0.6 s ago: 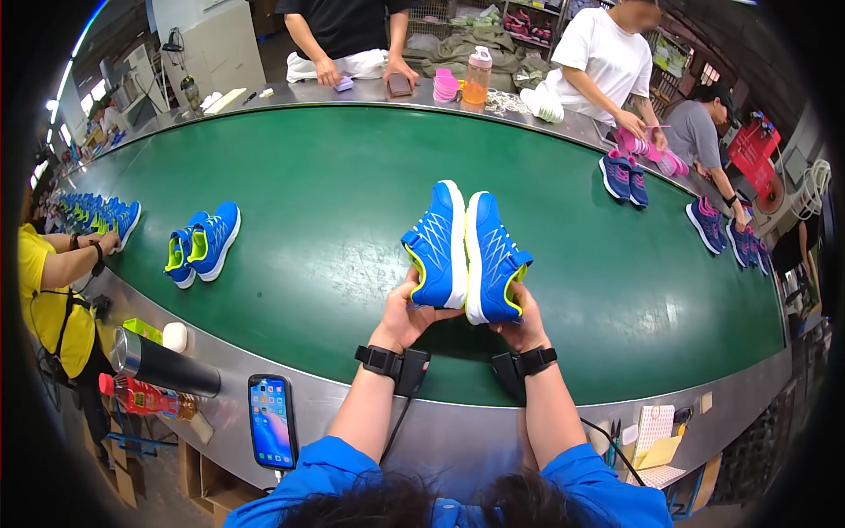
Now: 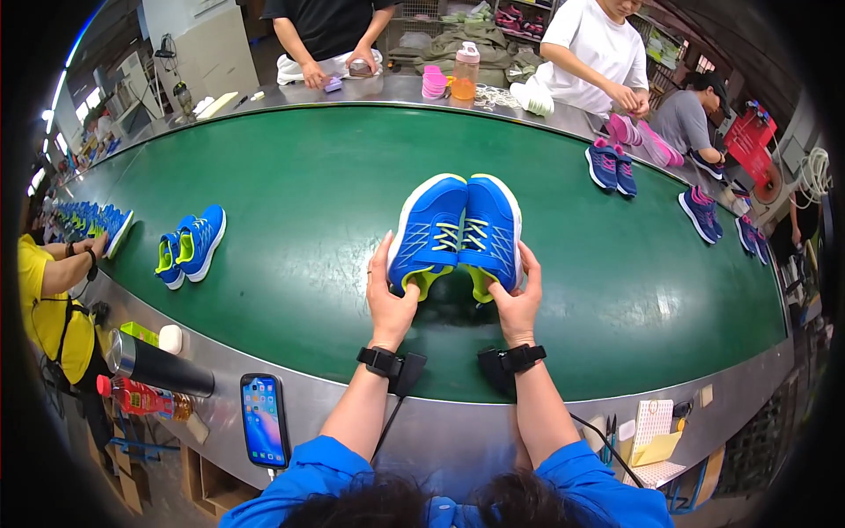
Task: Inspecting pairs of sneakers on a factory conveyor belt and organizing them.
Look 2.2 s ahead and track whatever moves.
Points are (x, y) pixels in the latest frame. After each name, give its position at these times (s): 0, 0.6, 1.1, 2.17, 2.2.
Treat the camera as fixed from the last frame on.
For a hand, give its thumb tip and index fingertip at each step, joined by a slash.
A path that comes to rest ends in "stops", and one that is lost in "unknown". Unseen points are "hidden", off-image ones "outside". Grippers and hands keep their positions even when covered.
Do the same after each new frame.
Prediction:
blue sneaker with lime lining: (428, 235) (433, 227) (417, 259) stops
blue sneaker with lime lining: (491, 235) (480, 236) (463, 254) stops
left hand: (411, 279)/(390, 236) (395, 260)/(410, 246) (362, 261)/(374, 259) (369, 257)/(385, 260) (370, 255)/(386, 258)
right hand: (495, 281)/(517, 246) (511, 265)/(501, 254) (430, 308)/(445, 276) (212, 299)/(208, 262) (237, 319)/(232, 286)

